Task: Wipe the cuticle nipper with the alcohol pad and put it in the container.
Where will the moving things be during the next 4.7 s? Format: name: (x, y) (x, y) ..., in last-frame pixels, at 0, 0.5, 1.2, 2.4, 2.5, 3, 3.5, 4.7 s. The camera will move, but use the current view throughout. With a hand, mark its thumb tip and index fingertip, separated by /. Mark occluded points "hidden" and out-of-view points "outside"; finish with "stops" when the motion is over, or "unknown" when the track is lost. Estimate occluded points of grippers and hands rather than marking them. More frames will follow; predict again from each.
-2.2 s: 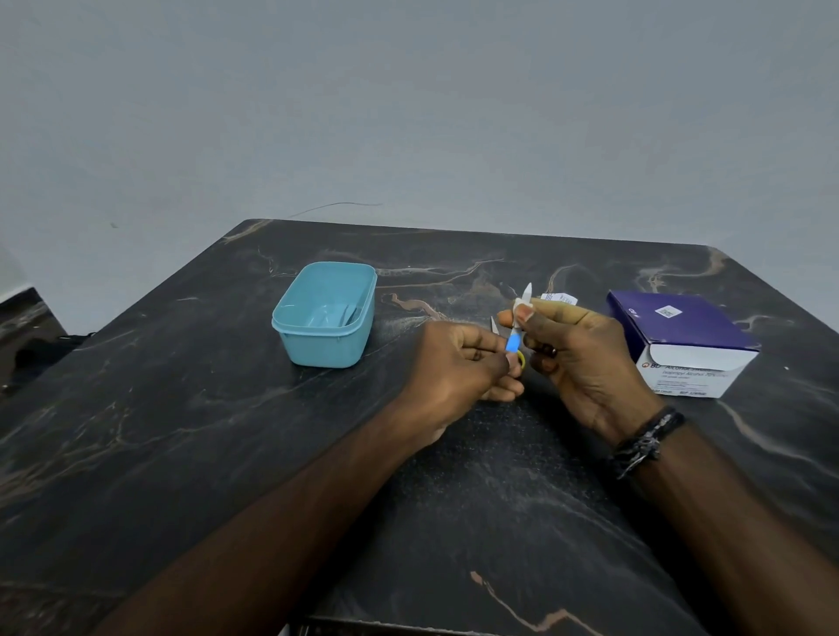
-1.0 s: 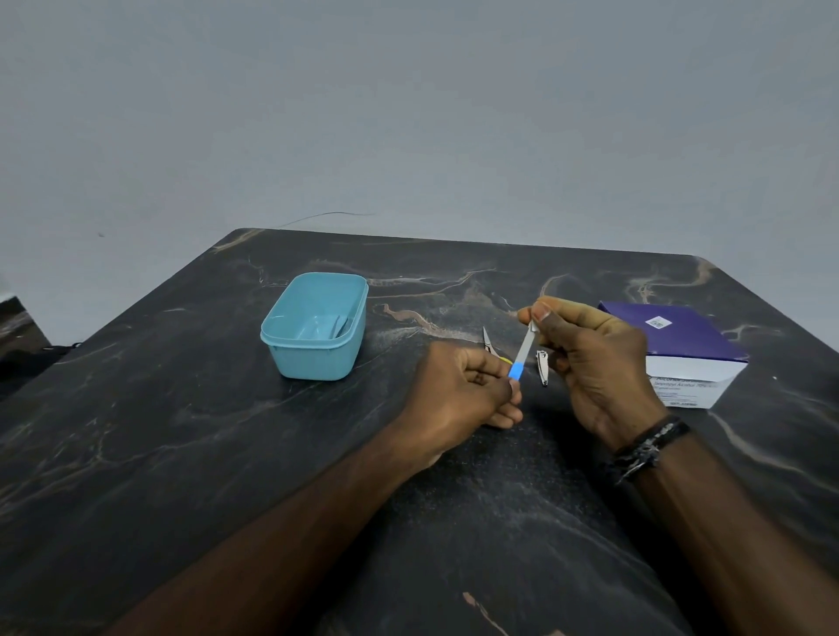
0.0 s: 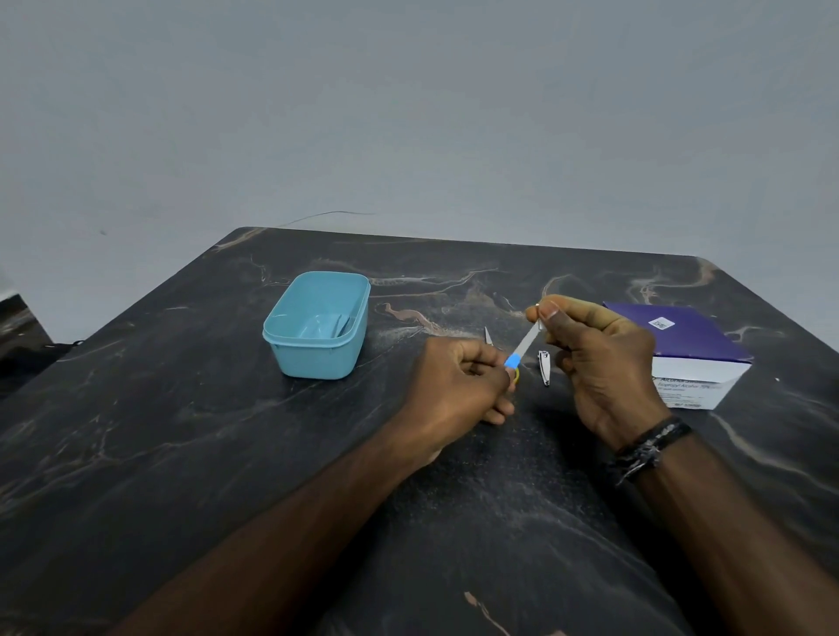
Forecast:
blue-handled metal nail file (cuticle tool): (524, 345) (458, 329) (487, 342) (491, 356) (494, 355) (492, 354) (496, 355) (503, 358)
white alcohol pad: (539, 313) (470, 349) (503, 330) (492, 339) (495, 338) (494, 336) (503, 327) (514, 321)
left hand: (507, 372)/(513, 370) (456, 298)/(457, 306) (493, 351)/(486, 301) (498, 359)/(462, 298) (500, 359)/(463, 298) (498, 359)/(466, 300) (504, 360)/(468, 301) (510, 367)/(479, 302)
right hand: (544, 304)/(542, 303) (469, 351)/(474, 342) (514, 325)/(505, 316) (491, 335)/(502, 315) (493, 335)/(505, 313) (493, 334)/(506, 313) (500, 326)/(512, 307) (511, 317)/(523, 303)

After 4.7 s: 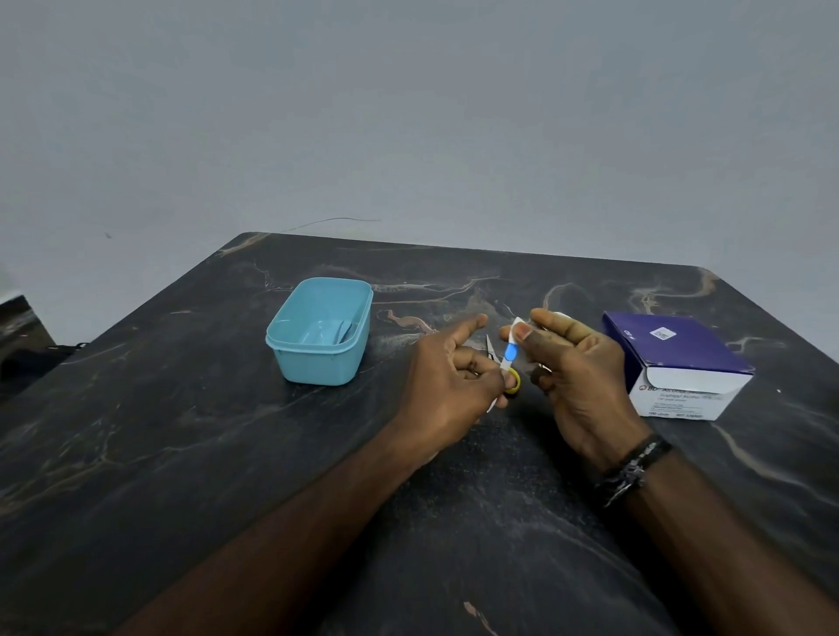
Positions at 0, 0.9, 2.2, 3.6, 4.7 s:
blue-handled metal nail file (cuticle tool): (505, 366) (499, 364) (490, 362) (384, 254) (326, 335)
white alcohol pad: (516, 329) (503, 339) (492, 345) (526, 324) (506, 336)
left hand: (512, 375)/(482, 310) (501, 371)/(474, 309) (496, 366)/(470, 310) (398, 250)/(395, 232) (325, 328)/(320, 310)
right hand: (514, 325)/(525, 311) (502, 336)/(507, 321) (491, 343)/(495, 330) (526, 320)/(535, 310) (505, 334)/(514, 320)

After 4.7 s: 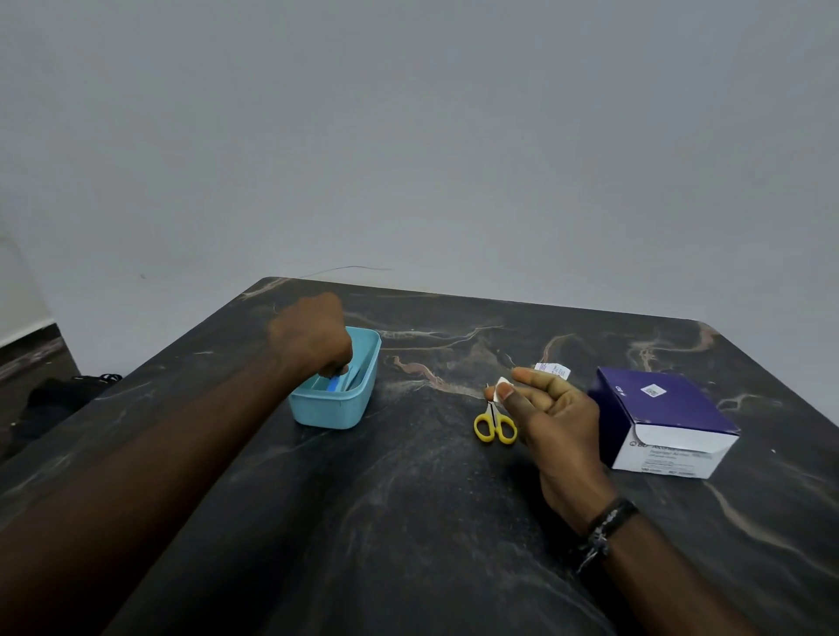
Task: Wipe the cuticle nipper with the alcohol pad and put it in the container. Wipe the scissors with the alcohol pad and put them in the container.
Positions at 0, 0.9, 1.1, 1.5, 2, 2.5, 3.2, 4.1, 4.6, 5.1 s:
white alcohol pad: (502, 388) (526, 379) (523, 384) (523, 382) (533, 379) hidden hidden hidden (495, 391) (491, 397)
yellow-handled scissors: (493, 417) (493, 417) (493, 417) (503, 425) (492, 385) (489, 367) (463, 360) (455, 367) (457, 377) (461, 384)
left hand: (335, 374)/(331, 357) (456, 380)/(448, 388) (475, 417)/(456, 419) (481, 413)/(471, 417) (476, 382)/(465, 361) (475, 384)/(475, 373) (454, 357)/(442, 339) (448, 359)/(431, 341) (457, 369)/(438, 352) (462, 374)/(461, 363)
right hand: (500, 386)/(510, 372) (530, 375)/(533, 367) (528, 378)/(530, 371) (526, 379)/(527, 371) (539, 381)/(549, 366) (497, 380)/(487, 395) (488, 388)/(481, 402) (461, 409)/(460, 423) (499, 390)/(501, 377) (497, 391)/(494, 382)

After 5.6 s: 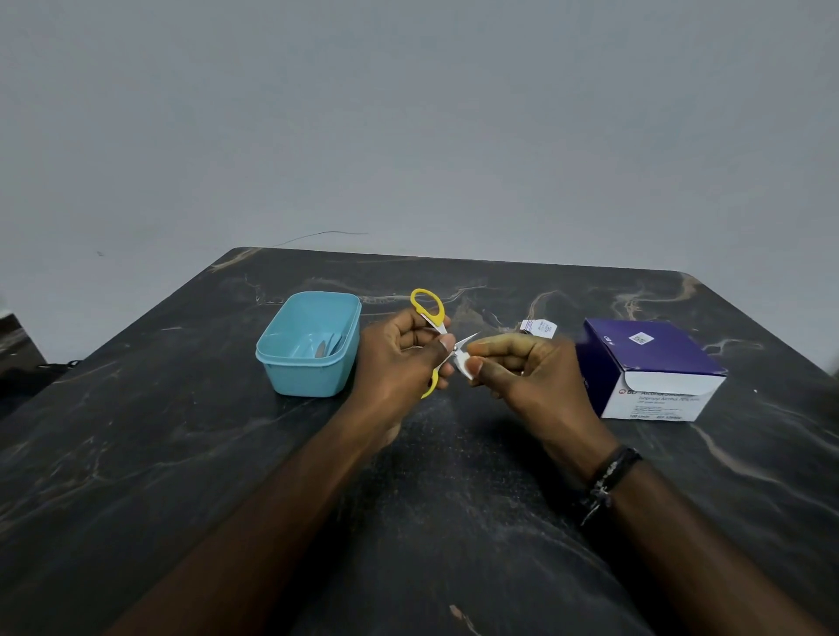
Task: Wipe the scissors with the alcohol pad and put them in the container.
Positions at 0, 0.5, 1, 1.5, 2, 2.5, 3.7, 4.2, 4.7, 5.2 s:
white alcohol pad: (461, 363) (465, 368) (464, 374) (465, 375) (463, 375) (461, 376) (463, 425) (468, 425) stops
yellow-handled scissors: (448, 345) (448, 346) (449, 350) (444, 348) (450, 354) (449, 355) (454, 411) (457, 412) (448, 403) (447, 405)
left hand: (449, 338)/(447, 329) (448, 338)/(447, 329) (450, 341)/(448, 331) (444, 340)/(443, 330) (450, 348)/(451, 336) (448, 347)/(450, 336) (457, 409)/(461, 398) (460, 408)/(466, 398) (450, 398)/(455, 388) (451, 400)/(456, 389)
right hand: (467, 361)/(466, 352) (464, 361)/(500, 338) (461, 369)/(497, 340) (463, 369)/(496, 341) (461, 371)/(494, 344) (461, 375)/(492, 348) (462, 423)/(477, 394) (467, 423)/(481, 393) (475, 414)/(492, 384) (471, 417)/(488, 387)

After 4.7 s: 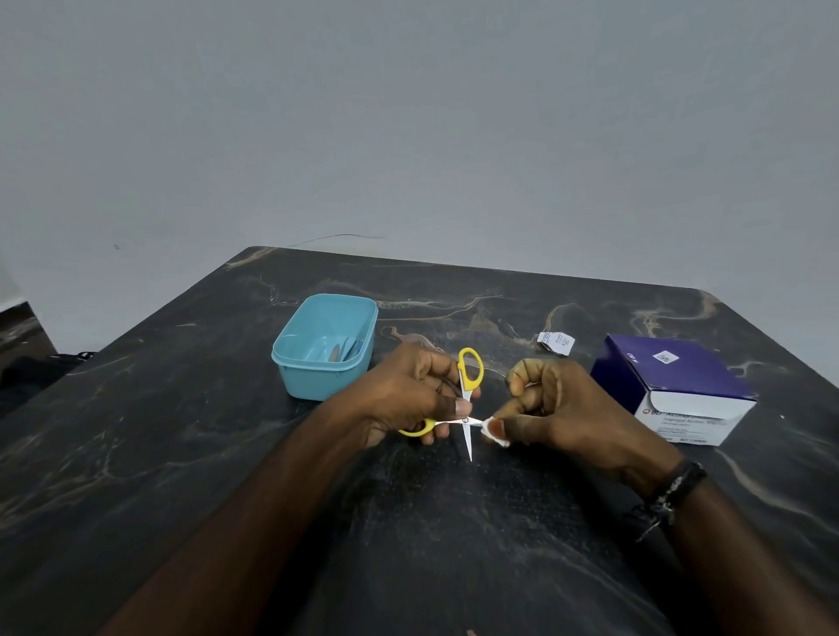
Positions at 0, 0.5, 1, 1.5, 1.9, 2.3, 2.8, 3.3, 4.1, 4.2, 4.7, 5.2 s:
white alcohol pad: (493, 433) (491, 434) (483, 436) (483, 441) (488, 429) (506, 393) (483, 386) (480, 386) (488, 375) (488, 375) (477, 387) (484, 381)
yellow-handled scissors: (465, 414) (465, 417) (469, 421) (470, 426) (477, 413) (467, 400) (472, 398) (476, 396) (480, 386) (480, 386) (482, 396) (487, 394)
left hand: (468, 410)/(473, 400) (469, 412)/(475, 400) (473, 418)/(481, 406) (474, 421)/(482, 406) (469, 430)/(491, 389) (459, 415)/(478, 369) (470, 412)/(485, 366) (474, 412)/(486, 363) (480, 402)/(491, 351) (479, 404)/(492, 351) (483, 413)/(498, 357) (488, 411)/(502, 359)
right hand: (494, 428)/(513, 398) (490, 431)/(509, 401) (482, 433)/(498, 406) (480, 436)/(497, 408) (488, 427)/(505, 397) (506, 390)/(538, 370) (480, 381)/(522, 375) (476, 379)/(515, 374) (494, 368)/(518, 377) (495, 367)/(519, 374) (480, 382)/(515, 373) (485, 377)/(522, 363)

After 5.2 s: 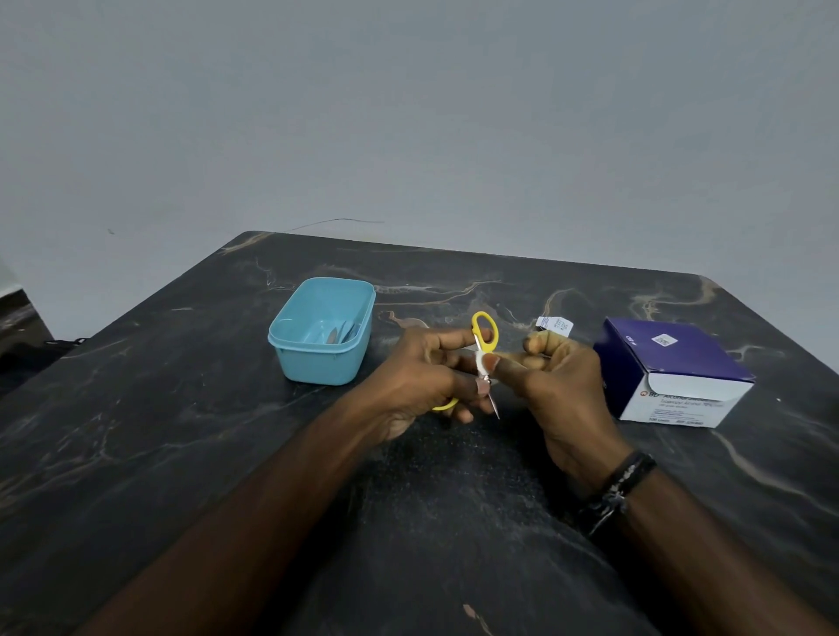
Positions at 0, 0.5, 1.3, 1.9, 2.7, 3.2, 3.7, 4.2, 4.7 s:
white alcohol pad: (482, 363) (501, 348) (498, 352) (510, 353) (540, 319) (503, 345) (519, 335) (495, 371) (481, 386)
yellow-handled scissors: (485, 376) (494, 383) (495, 390) (498, 408) (494, 345) (452, 322) (458, 331) (445, 334) (467, 355)
left hand: (486, 393)/(501, 341) (493, 401)/(510, 354) (492, 405)/(509, 364) (494, 422)/(512, 358) (491, 351)/(479, 340) (460, 313)/(448, 315) (469, 330)/(452, 328) (456, 329)/(442, 324) (476, 353)/(462, 348)
right hand: (483, 359)/(521, 345) (503, 343)/(542, 343) (496, 342)/(530, 337) (509, 343)/(548, 339) (540, 313)/(579, 338) (501, 337)/(541, 352) (517, 330)/(551, 340) (495, 367)/(542, 354) (482, 380)/(528, 372)

